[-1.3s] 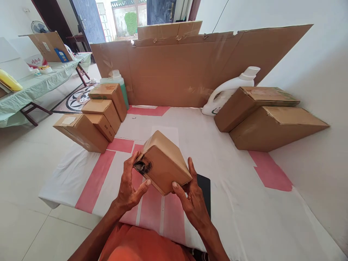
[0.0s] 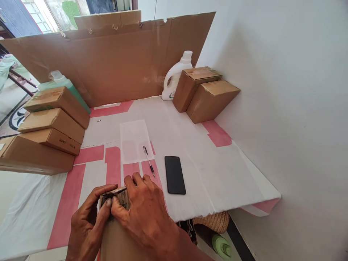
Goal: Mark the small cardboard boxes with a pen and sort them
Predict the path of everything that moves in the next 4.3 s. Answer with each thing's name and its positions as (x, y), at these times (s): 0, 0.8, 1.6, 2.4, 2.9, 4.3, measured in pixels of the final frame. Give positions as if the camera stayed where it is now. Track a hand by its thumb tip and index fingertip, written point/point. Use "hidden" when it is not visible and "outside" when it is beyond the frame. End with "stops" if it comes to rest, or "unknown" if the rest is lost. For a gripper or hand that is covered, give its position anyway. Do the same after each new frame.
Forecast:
cardboard box with a scribbled corner hole: (119, 232) (135, 216) (131, 231) (135, 230) (135, 228) (113, 250)
pen with a black grip: (149, 162) (150, 159) (160, 200) (191, 158) (144, 165) (144, 162)
black smartphone: (175, 175) (175, 175) (175, 175) (175, 175) (175, 175) (132, 228)
left hand: (110, 199)/(112, 189) (127, 208)/(131, 181) (132, 210)/(132, 180) (126, 214)/(129, 184) (120, 210)/(121, 184) (114, 211)/(122, 202)
right hand: (114, 197)/(120, 189) (151, 167)/(153, 170) (141, 200)/(132, 198) (162, 155)/(161, 157) (146, 175)/(147, 175) (151, 207)/(119, 235)

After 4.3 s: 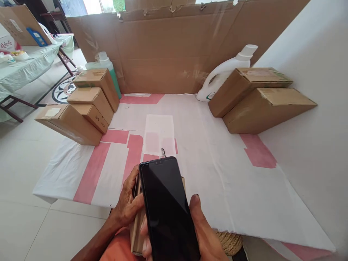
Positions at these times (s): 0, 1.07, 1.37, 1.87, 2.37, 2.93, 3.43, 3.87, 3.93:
cardboard box with a scribbled corner hole: (139, 221) (164, 215) (164, 210) (146, 189) (133, 173) (133, 149) (178, 137) outside outside
black smartphone: (167, 210) (194, 171) stops
left hand: (144, 190)/(147, 184) (142, 188)/(149, 170) (130, 182)/(146, 169) unknown
right hand: (190, 199)/(150, 211) (202, 163)/(200, 177) (199, 169)/(204, 183) (198, 175)/(198, 177) (157, 198)/(156, 167) (156, 168)/(158, 149) unknown

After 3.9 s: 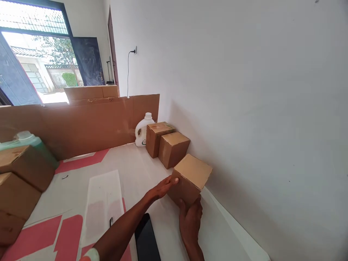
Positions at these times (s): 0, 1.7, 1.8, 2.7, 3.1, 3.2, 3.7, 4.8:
cardboard box with a scribbled corner hole: (189, 181) hidden hidden (185, 165) stops
narrow taped cardboard box with a white label: hidden outside outside (59, 260) outside outside (42, 232) outside
left hand: (177, 176)/(185, 181) outside outside outside outside outside (27, 252)/(38, 234) outside
right hand: (182, 200)/(196, 193) outside outside outside/(96, 253) outside/(85, 233) (76, 258)/(80, 227) (70, 217)/(74, 204) outside/(76, 257)

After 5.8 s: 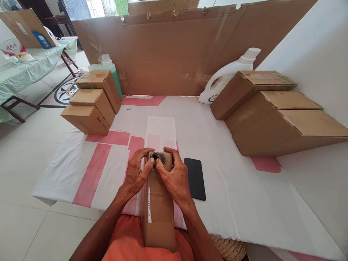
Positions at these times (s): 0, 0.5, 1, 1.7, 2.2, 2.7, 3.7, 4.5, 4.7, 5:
narrow taped cardboard box with a white label: (159, 201) (158, 196) (155, 194) (158, 199) (157, 201) (157, 199) (157, 194) (160, 198) (157, 209) (157, 226)
pen with a black grip: (164, 170) (164, 170) (164, 170) (214, 159) (184, 166) (189, 165) (171, 160) (176, 165) stops
black smartphone: (196, 178) (196, 178) (196, 178) (196, 178) (196, 178) (196, 178) (196, 178) (210, 181) (182, 179) (165, 177)
left hand: (152, 158)/(154, 150) (153, 157)/(156, 151) (146, 153)/(147, 152) (155, 167)/(154, 151) (156, 168)/(156, 152) (156, 167)/(155, 151) (152, 162)/(150, 150) (157, 165)/(155, 151) (160, 165)/(159, 152) (160, 164)/(157, 153)
right hand: (158, 158)/(163, 149) (157, 155)/(162, 148) (176, 152)/(175, 147) (189, 153)/(187, 156) (164, 159)/(162, 159) (170, 161)/(168, 165) (175, 169)/(179, 167) (203, 185)/(194, 174) (190, 179)/(168, 176) (180, 165)/(151, 172)

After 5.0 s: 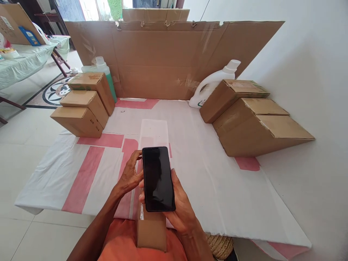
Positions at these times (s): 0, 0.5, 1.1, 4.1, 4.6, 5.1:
narrow taped cardboard box with a white label: (151, 228) (151, 226) (150, 198) (272, 157) stops
small flat cardboard box with printed text: (77, 123) (77, 123) (77, 123) (77, 123) (77, 123) (109, 142)
black smartphone: (158, 179) (161, 178) (187, 180) (182, 180) stops
left hand: (153, 166)/(150, 156) (149, 165)/(149, 155) (147, 164)/(145, 153) (178, 148)/(177, 148) (46, 126)/(57, 125) (88, 158)/(97, 149)
right hand: (172, 167)/(145, 175) (168, 167)/(147, 173) (197, 170)/(171, 174) unknown

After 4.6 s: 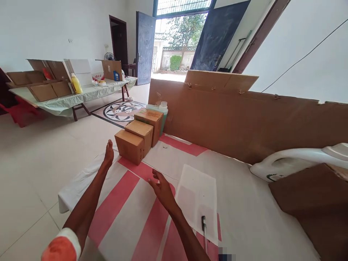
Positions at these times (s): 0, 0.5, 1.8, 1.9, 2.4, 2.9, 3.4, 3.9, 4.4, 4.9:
small flat cardboard box with printed text: (129, 146) (153, 178) (200, 247) (201, 245) outside outside outside outside outside outside
pen with a black grip: (205, 233) (205, 233) (205, 233) (205, 233) (205, 233) (205, 233) (205, 233) (205, 230) outside outside
left hand: (109, 138)/(113, 138) (129, 185)/(136, 176) (186, 255)/(182, 209) (184, 254)/(182, 209) (176, 242)/(170, 210) (173, 251)/(174, 220) (168, 245)/(173, 223) (167, 253)/(162, 220) outside/(178, 227) outside/(185, 230)
right hand: (150, 176)/(151, 169) (165, 187)/(163, 180) outside/(228, 237) outside/(228, 234) outside/(203, 245) (185, 255)/(190, 243) (191, 251)/(193, 241) (204, 245)/(205, 251) outside outside

